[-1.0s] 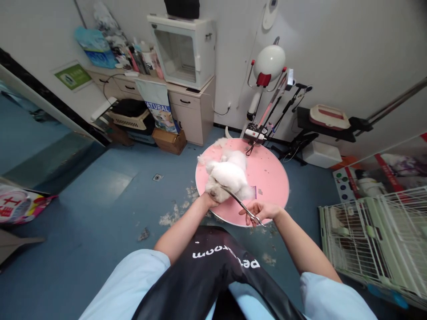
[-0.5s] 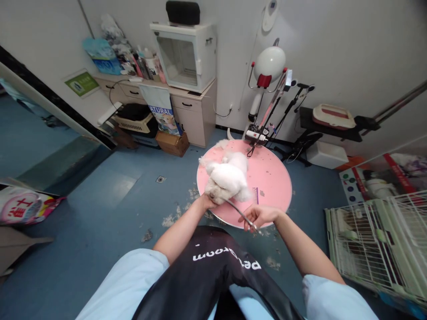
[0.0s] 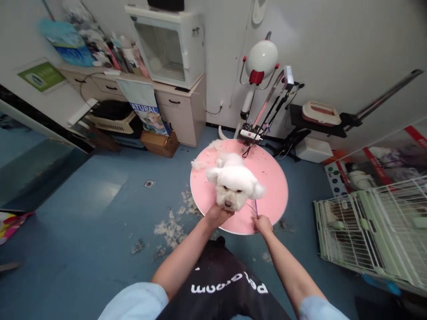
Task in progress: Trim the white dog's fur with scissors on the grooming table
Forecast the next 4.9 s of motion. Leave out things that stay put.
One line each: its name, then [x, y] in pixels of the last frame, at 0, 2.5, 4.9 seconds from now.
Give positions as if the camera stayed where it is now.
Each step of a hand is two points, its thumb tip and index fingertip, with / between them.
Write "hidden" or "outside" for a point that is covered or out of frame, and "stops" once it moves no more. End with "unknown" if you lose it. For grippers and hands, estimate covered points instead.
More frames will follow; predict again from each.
curved metal grooming scissors: [256, 213] [261, 217] [227, 203]
left hand: [229, 198]/[230, 196] [234, 186]/[238, 190] unknown
right hand: [254, 218]/[256, 222] [253, 218]/[251, 225] [227, 220]/[219, 208]

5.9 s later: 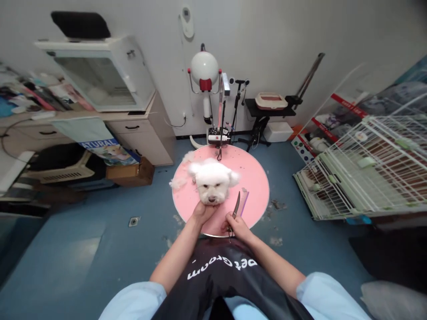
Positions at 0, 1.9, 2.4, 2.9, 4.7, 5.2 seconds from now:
curved metal grooming scissors: [234, 214] [217, 209] [216, 209] [219, 213] [233, 205] [230, 220]
right hand: [223, 214]/[224, 220] [205, 216]/[211, 211] [204, 214]/[209, 210] [216, 214]/[217, 211] [234, 197]/[233, 198] [234, 208]/[234, 210]

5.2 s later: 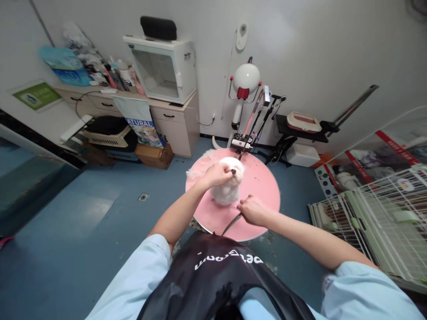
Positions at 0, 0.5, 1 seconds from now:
curved metal grooming scissors: [237, 218] [231, 192] [241, 203]
left hand: [229, 173]/[224, 176] [229, 173]/[223, 176] [221, 175]/[215, 180]
right hand: [244, 208]/[243, 210] [240, 198]/[239, 200] [243, 188]/[243, 191]

